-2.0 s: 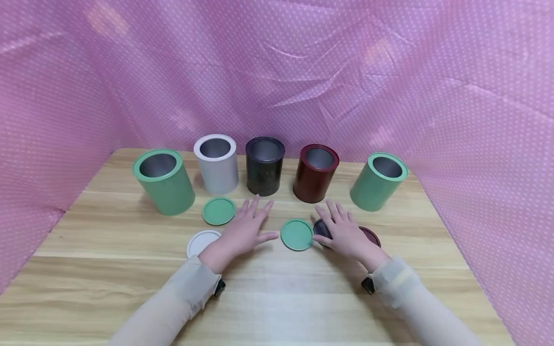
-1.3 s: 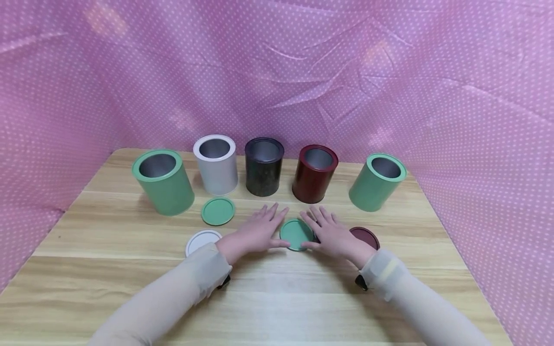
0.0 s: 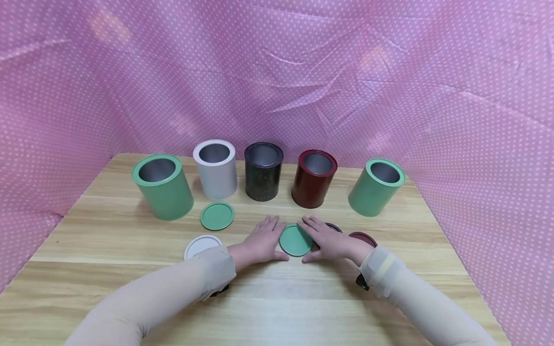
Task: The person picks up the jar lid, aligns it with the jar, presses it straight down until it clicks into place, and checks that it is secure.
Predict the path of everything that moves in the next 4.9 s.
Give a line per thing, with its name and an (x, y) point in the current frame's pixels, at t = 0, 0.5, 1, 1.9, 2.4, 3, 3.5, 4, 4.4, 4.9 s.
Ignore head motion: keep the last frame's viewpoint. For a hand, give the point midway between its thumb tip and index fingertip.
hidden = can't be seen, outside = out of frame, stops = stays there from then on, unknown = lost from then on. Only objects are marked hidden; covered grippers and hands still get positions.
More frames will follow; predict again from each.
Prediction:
green jar lid: (295, 240) (295, 239) (294, 239) (293, 238) (290, 231) (284, 222) (279, 215) (265, 206) (252, 198) (233, 189)
left hand: (284, 240) (283, 237) (283, 237) (281, 236) (279, 228) (274, 217) (266, 210) (252, 202) (238, 195) (218, 187)
right hand: (296, 240) (297, 237) (296, 237) (295, 235) (291, 230) (285, 220) (279, 215) (267, 206) (253, 198) (236, 188)

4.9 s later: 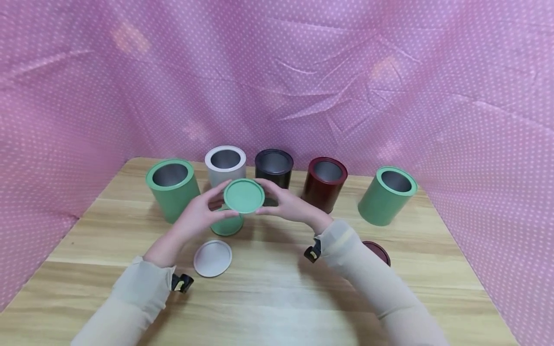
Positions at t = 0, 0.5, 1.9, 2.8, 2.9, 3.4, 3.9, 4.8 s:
green jar lid: (244, 196) (224, 187) (173, 167) (167, 175) stops
left hand: (231, 195) (211, 187) (159, 168) (155, 175) stops
right hand: (249, 196) (232, 187) (183, 167) (174, 172) (172, 173) (174, 173) stops

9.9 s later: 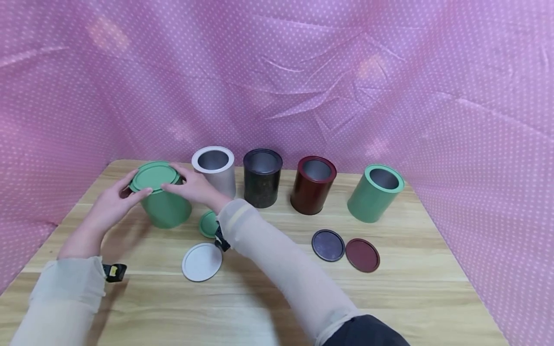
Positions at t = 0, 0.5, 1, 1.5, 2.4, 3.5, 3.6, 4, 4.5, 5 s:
left hand: (141, 176) (140, 177) (136, 177) (133, 183) (145, 210) (182, 243) (184, 246) (185, 252) (187, 258) (188, 263)
right hand: (161, 173) (162, 174) (165, 173) (178, 178) (195, 206) (208, 251) (208, 252) (209, 254) stops

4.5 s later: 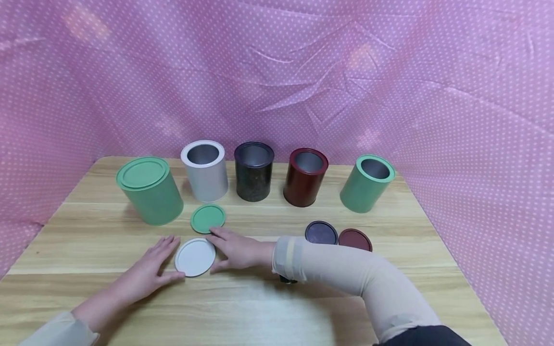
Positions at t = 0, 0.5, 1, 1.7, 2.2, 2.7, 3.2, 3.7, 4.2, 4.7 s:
white jar lid: (195, 258) (195, 258) (195, 258) (195, 258) (194, 255) (194, 256) (196, 258) (195, 257) (195, 254) (194, 242)
left hand: (180, 256) (181, 262) (182, 262) (183, 262) (182, 259) (183, 259) (184, 261) (184, 259) (184, 257) (182, 242)
right hand: (204, 253) (205, 253) (205, 253) (205, 254) (204, 253) (204, 253) (205, 255) (204, 253) (204, 251) (201, 240)

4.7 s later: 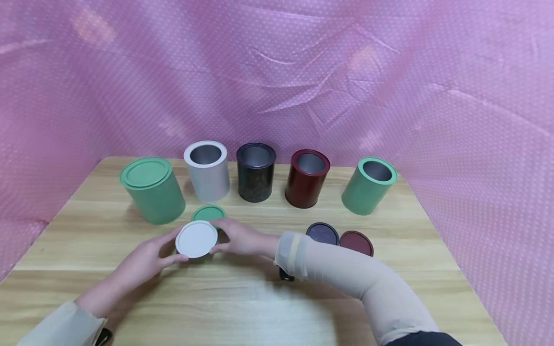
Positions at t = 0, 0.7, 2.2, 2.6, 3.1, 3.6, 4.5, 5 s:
white jar lid: (197, 239) (197, 222) (212, 181) (210, 169) (208, 162) (207, 159) (205, 152) (205, 153)
left hand: (184, 240) (183, 223) (198, 183) (197, 171) (193, 163) (192, 160) (192, 151) (191, 153)
right hand: (203, 238) (207, 216) (217, 180) (218, 169) (216, 163) (215, 159) (211, 152) (211, 153)

